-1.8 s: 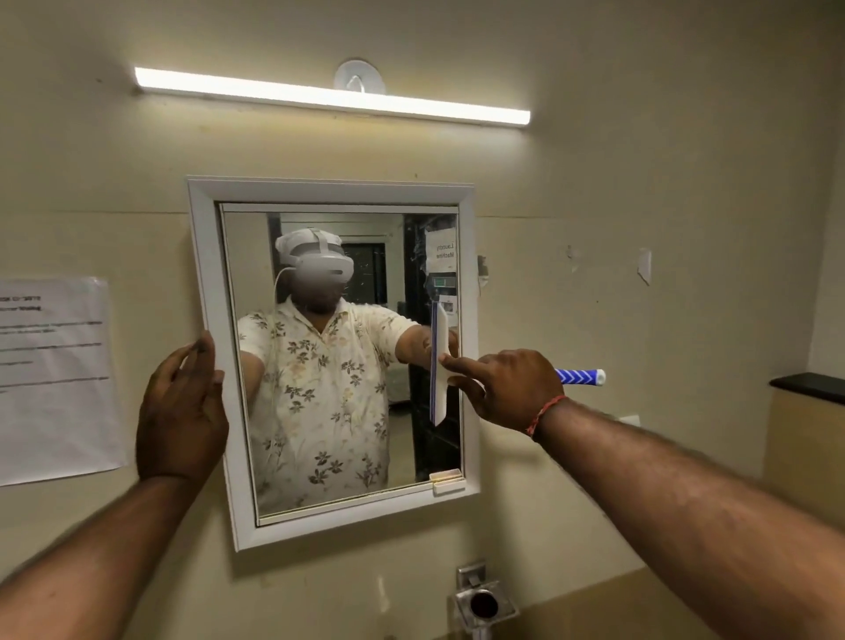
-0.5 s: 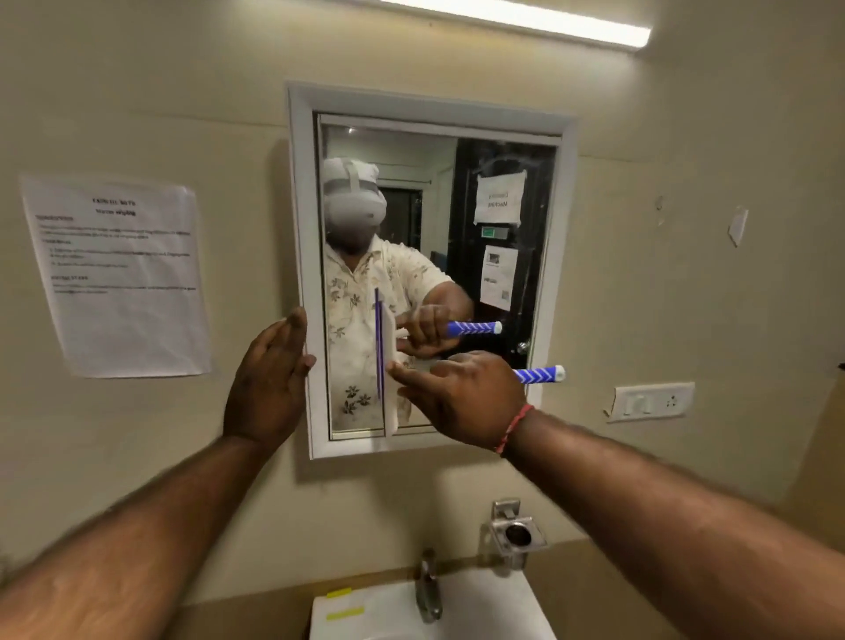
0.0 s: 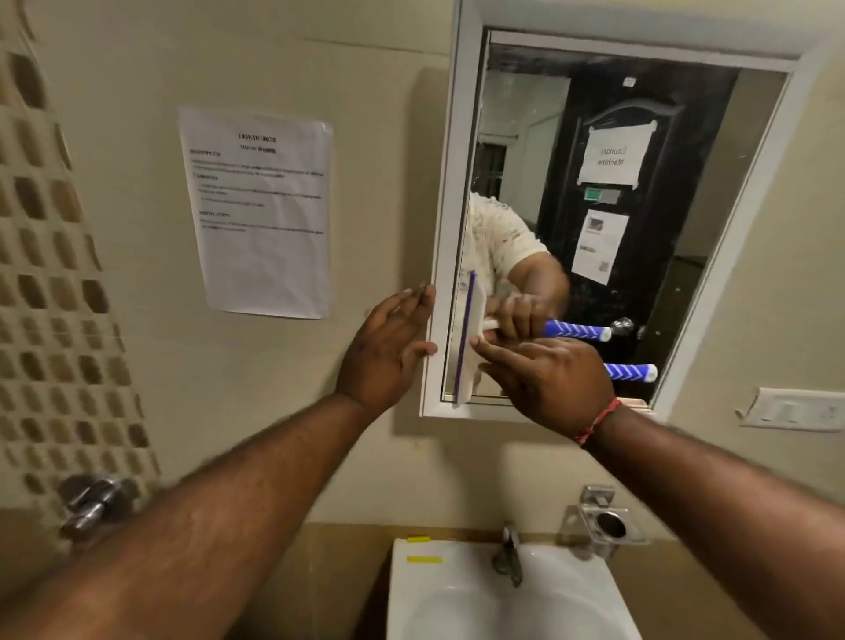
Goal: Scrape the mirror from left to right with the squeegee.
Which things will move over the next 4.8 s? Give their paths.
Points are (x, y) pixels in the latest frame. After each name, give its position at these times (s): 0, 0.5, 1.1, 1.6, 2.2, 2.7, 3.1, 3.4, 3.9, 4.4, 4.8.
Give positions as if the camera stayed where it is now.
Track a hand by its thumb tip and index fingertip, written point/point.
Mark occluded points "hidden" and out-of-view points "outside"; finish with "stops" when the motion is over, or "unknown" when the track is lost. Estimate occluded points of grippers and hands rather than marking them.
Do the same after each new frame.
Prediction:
white squeegee with blue patterned handle: (486, 346) (472, 348) (473, 349) (473, 345) (473, 328) (477, 335) (492, 338) (540, 340) (663, 352) (699, 341) (695, 166)
left hand: (428, 338)/(424, 288) (427, 349)/(423, 294) (426, 357)/(422, 298) (427, 358)/(422, 302) (424, 361)/(422, 303) (424, 361)/(421, 300) (424, 363)/(421, 304) (426, 365)/(422, 304) (435, 362)/(422, 308) (423, 369)/(421, 311) (427, 250)/(407, 187)
right hand: (490, 364)/(480, 337) (474, 365)/(463, 337) (478, 366)/(468, 339) (474, 359)/(464, 335) (474, 342)/(466, 318) (478, 351)/(469, 326) (492, 354)/(484, 332) (540, 357)/(530, 335) (657, 372)/(649, 346) (689, 356)/(684, 327) (701, 169)/(698, 135)

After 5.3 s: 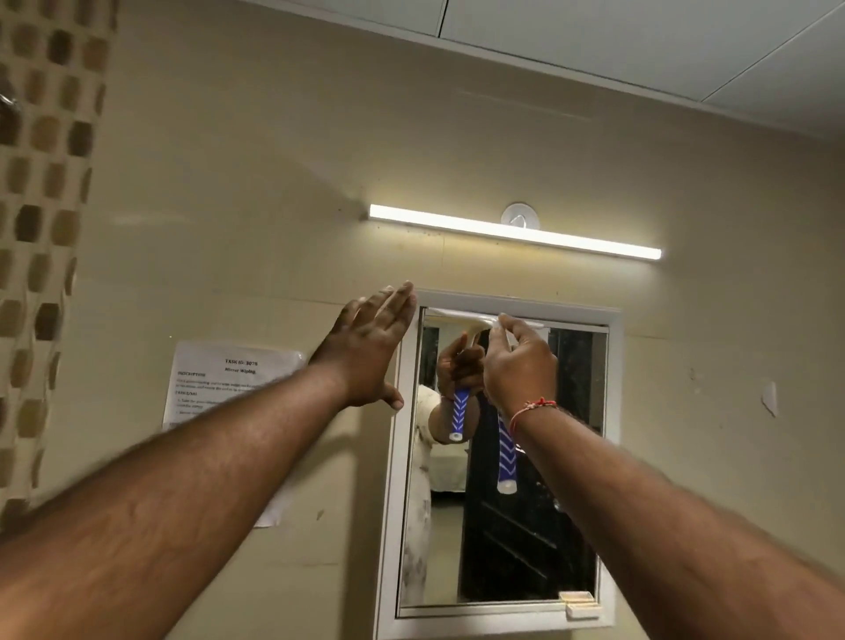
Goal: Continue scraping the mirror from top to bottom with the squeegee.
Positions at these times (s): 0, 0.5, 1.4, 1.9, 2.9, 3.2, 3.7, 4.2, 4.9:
white squeegee with blue patterned handle: (500, 335) (487, 337) (487, 418) (467, 565) (498, 528) (538, 364) (534, 337) (533, 345) (529, 506)
left hand: (412, 403)/(408, 288) (408, 404)/(407, 282) (405, 481)/(397, 351) (398, 576)/(387, 439) (404, 501)/(390, 420) (408, 342)/(403, 289) (425, 321)/(411, 285) (417, 328)/(407, 285) (403, 427)/(403, 370)
right hand: (499, 325)/(501, 313) (491, 333)/(493, 318) (488, 421)/(487, 396) (465, 588)/(468, 543) (495, 531)/(491, 501) (539, 362)/(534, 348) (537, 332)/(533, 316) (534, 340)/(536, 323) (528, 514)/(527, 477)

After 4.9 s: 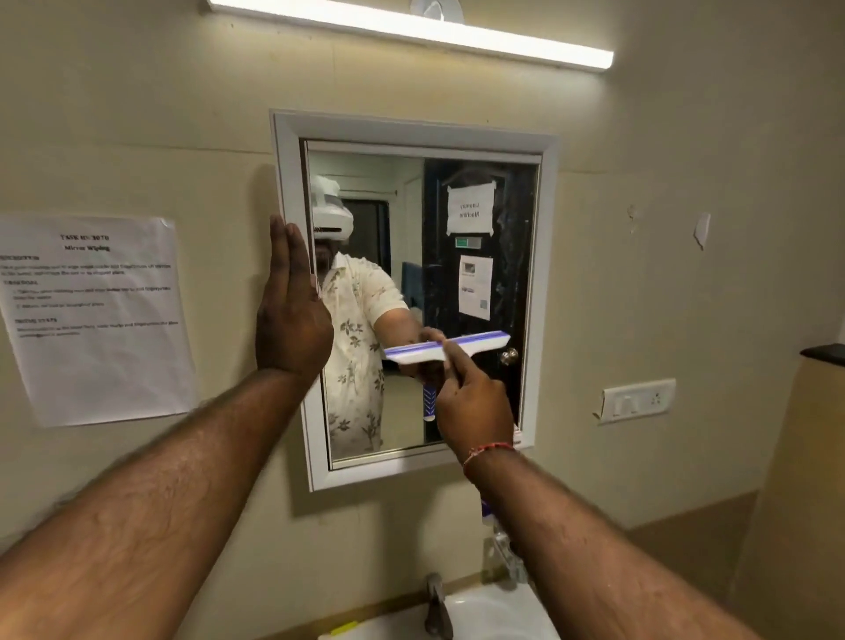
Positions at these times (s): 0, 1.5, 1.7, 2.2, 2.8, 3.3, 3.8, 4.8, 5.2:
white squeegee with blue patterned handle: (452, 359) (494, 201) (490, 168) (481, 172) (477, 281) (475, 370) (474, 451) (488, 241) (484, 186)
left hand: (306, 294)/(290, 225) (298, 258)/(269, 212) (302, 267)/(276, 222) (303, 264)/(275, 225) (306, 322)/(282, 288) (307, 384)/(283, 350) (311, 418)/(288, 388) (315, 407)/(300, 382) (293, 286)/(289, 263)
right hand: (450, 366)/(450, 331) (493, 192)/(487, 177) (490, 158)/(486, 145) (480, 163)/(478, 147) (476, 275)/(466, 253) unknown

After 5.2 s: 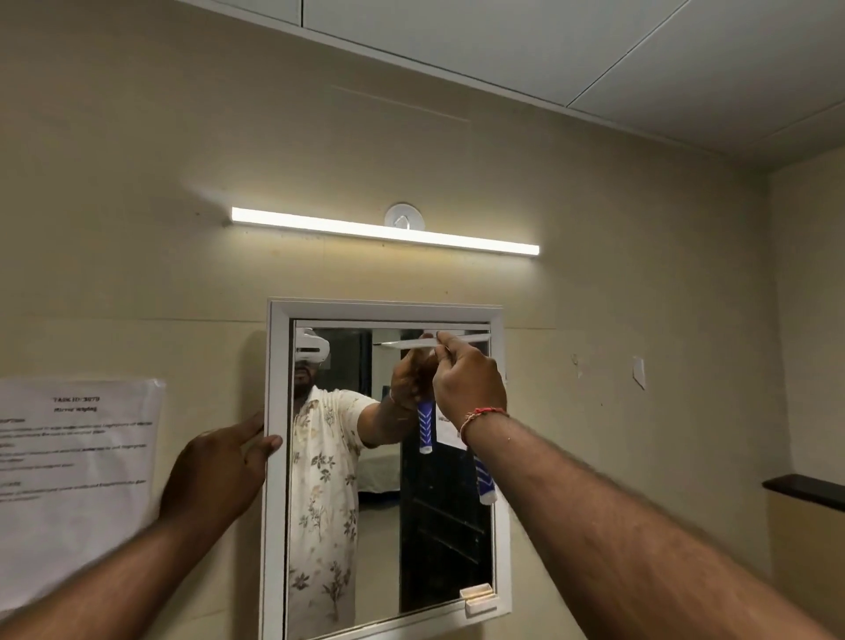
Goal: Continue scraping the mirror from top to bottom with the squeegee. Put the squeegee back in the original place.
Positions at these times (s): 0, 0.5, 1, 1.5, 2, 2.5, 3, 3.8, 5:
white squeegee with blue patterned handle: (442, 352) (440, 371) (441, 477) (439, 569) (438, 613) (438, 623) outside outside outside
left hand: (269, 442)/(268, 420) (271, 441)/(265, 429) (265, 502)/(255, 481) (267, 602)/(250, 578) outside/(249, 628) outside outside outside outside
right hand: (442, 345)/(440, 330) (439, 360)/(434, 350) (441, 471)/(431, 451) (440, 567)/(437, 536) (434, 609)/(439, 576) (432, 625)/(436, 597) outside outside outside

